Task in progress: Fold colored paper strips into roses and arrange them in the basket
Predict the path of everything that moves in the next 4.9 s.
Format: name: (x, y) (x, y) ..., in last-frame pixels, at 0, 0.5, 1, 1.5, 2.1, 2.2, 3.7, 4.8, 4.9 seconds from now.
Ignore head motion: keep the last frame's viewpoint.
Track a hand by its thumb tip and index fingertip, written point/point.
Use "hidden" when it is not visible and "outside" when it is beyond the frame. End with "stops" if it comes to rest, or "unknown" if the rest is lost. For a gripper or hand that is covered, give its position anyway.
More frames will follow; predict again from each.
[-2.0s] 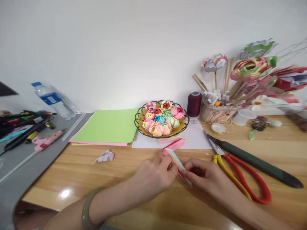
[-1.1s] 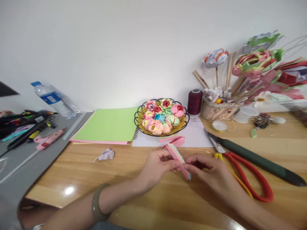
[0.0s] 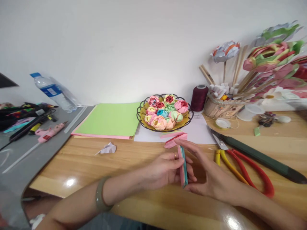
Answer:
pink and blue folded paper stack: (183, 166) (183, 166) (184, 158) (185, 161) (182, 164) (180, 164) (183, 171) (166, 149) (166, 148)
pink and red folded paper strip: (176, 140) (176, 140) (176, 140) (176, 140) (176, 140) (176, 140) (170, 143) (182, 149) (184, 149)
left hand: (188, 158)/(190, 162) (189, 159)/(190, 162) (193, 164)/(185, 170) (187, 167)/(187, 171) (190, 159)/(189, 163) (188, 155)/(187, 159) (194, 172)/(191, 174) (171, 140)/(174, 143) (171, 140)/(174, 143)
right hand: (185, 184)/(176, 143) (184, 185)/(177, 141) (190, 154)/(190, 161) (191, 157)/(189, 165) (183, 188)/(186, 142) (181, 187)/(180, 146) (180, 144)/(172, 140) (183, 144)/(187, 153) (183, 145)/(189, 153)

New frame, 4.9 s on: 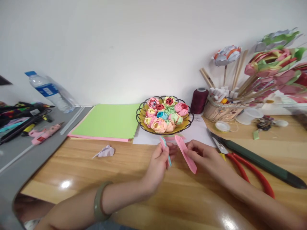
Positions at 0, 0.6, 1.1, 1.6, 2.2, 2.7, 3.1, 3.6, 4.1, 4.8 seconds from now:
pink and red folded paper strip: (186, 154) (178, 156) (179, 153) (179, 153) (174, 151) (176, 152) (174, 151) (174, 150) (175, 152) (176, 154)
pink and yellow folded paper strip: (172, 139) (172, 139) (172, 139) (172, 139) (172, 139) (172, 139) (185, 144) (182, 144) (176, 144) (176, 148)
left hand: (171, 143)/(174, 147) (178, 150)/(178, 150) (181, 150)/(180, 154) (183, 150)/(181, 155) (180, 149)/(179, 152) (180, 149)/(176, 153) (180, 147)/(175, 152) (179, 147)/(176, 150) (180, 148)/(179, 150) (180, 150)/(179, 153)
right hand: (183, 149)/(190, 158) (177, 157)/(183, 163) (180, 155)/(186, 161) (178, 154)/(184, 162) (184, 151)/(178, 152) (184, 141)/(182, 142) (196, 147)/(198, 151) (196, 152)/(198, 157) (185, 152)/(191, 160) (180, 159)/(185, 166)

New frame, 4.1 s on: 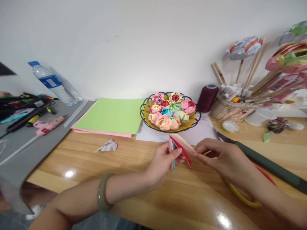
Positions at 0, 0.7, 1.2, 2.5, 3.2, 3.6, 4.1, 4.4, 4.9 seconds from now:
pink and red folded paper strip: (181, 151) (183, 153) (183, 154) (184, 154) (184, 155) (196, 143) (193, 143) (193, 144) (184, 153)
pink and yellow folded paper strip: (185, 144) (184, 148) (192, 149) (201, 152) (192, 151) (202, 142) (198, 143) (197, 143) (187, 151)
left hand: (186, 147)/(184, 149) (187, 149)/(185, 152) (188, 152)/(185, 154) (185, 156)/(186, 156) (186, 155)/(187, 155) (187, 154)/(186, 156) (186, 153)/(184, 155) (186, 151)/(184, 154) (190, 152)/(187, 153)
right hand: (192, 152)/(197, 160) (185, 158)/(189, 165) (186, 161)/(188, 166) (190, 163)/(190, 168) (188, 159)/(185, 167) (206, 148)/(212, 157) (200, 147)/(200, 144) (203, 150)/(200, 153) (190, 156)/(183, 161)

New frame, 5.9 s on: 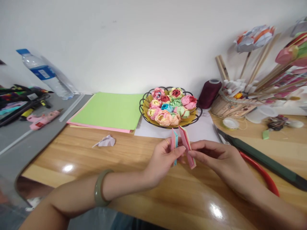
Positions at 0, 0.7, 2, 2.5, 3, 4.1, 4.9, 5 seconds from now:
pink and blue folded paper stack: (175, 147) (174, 146) (193, 148) (190, 148) (194, 150) (185, 155) (193, 151) (193, 149)
pink and red folded paper strip: (187, 148) (185, 149) (203, 153) stops
left hand: (187, 146)/(187, 144) (187, 146)/(184, 148) (188, 155)/(190, 136) (184, 151)/(191, 132) (193, 154)/(197, 153) (190, 142)/(191, 158) (197, 152)/(189, 165) (194, 150)/(187, 164)
right hand: (188, 150)/(186, 156) (186, 152)/(184, 155) (200, 138)/(198, 144) (196, 146)/(190, 144) (191, 153)/(187, 150) (179, 166)/(183, 132) (195, 142)/(189, 148) (194, 144)/(187, 143)

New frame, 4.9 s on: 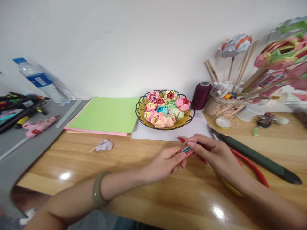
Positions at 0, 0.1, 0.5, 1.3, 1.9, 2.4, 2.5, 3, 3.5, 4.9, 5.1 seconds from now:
pink and blue folded paper stack: (187, 151) (186, 149) (185, 150) (182, 152) (178, 153) (182, 150) (183, 149) (186, 155) (187, 160) (176, 145) (177, 145)
pink and red folded paper strip: (196, 152) (196, 152) (196, 152) (196, 152) (191, 147) (191, 146) (190, 148) (191, 154) (192, 160) (177, 148) (177, 149)
pink and yellow folded paper strip: hidden hidden hidden (198, 149) hidden hidden hidden hidden hidden hidden (177, 151)
left hand: (190, 151)/(184, 164) (188, 150)/(182, 163) (189, 155)/(189, 149) (186, 149)/(189, 155) (183, 149)/(184, 152) (183, 146)/(180, 145) (184, 146)/(181, 144) (188, 151)/(182, 146) (188, 155)/(178, 145) (176, 149)/(181, 143) (173, 147)/(180, 144)
right hand: (188, 142)/(183, 148) (187, 144)/(182, 143) (185, 145)/(184, 149) (198, 134)/(197, 141) (200, 148)/(201, 155) (191, 143)/(194, 151) (189, 144)/(188, 149) (189, 153)/(189, 155) (187, 158)/(182, 160) (193, 149)/(187, 151) (194, 150)/(188, 153)

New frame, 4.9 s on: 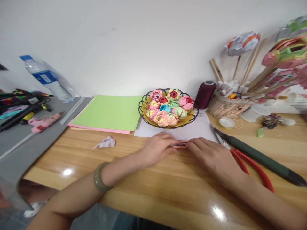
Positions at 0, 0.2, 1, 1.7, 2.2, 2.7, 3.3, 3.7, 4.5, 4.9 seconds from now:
pink and blue folded paper stack: (179, 144) (180, 144) (182, 144) (182, 142) (181, 142) (181, 146) (179, 143) (180, 142) (183, 152) (175, 143)
pink and red folded paper strip: (180, 147) (180, 148) (182, 152) (183, 156) (181, 149) (181, 148) (179, 145) (181, 145) (187, 153) (178, 142)
pink and yellow folded paper strip: hidden (180, 150) (181, 154) (182, 157) (180, 151) hidden hidden hidden hidden hidden
left hand: (178, 148)/(183, 142) (176, 146)/(182, 143) (172, 144)/(180, 146) (174, 147)/(176, 146) (173, 144)/(177, 144) (178, 153)/(180, 149) (172, 147)/(178, 144) (175, 149)/(180, 146) (191, 147)/(198, 145) (180, 134)/(183, 139)

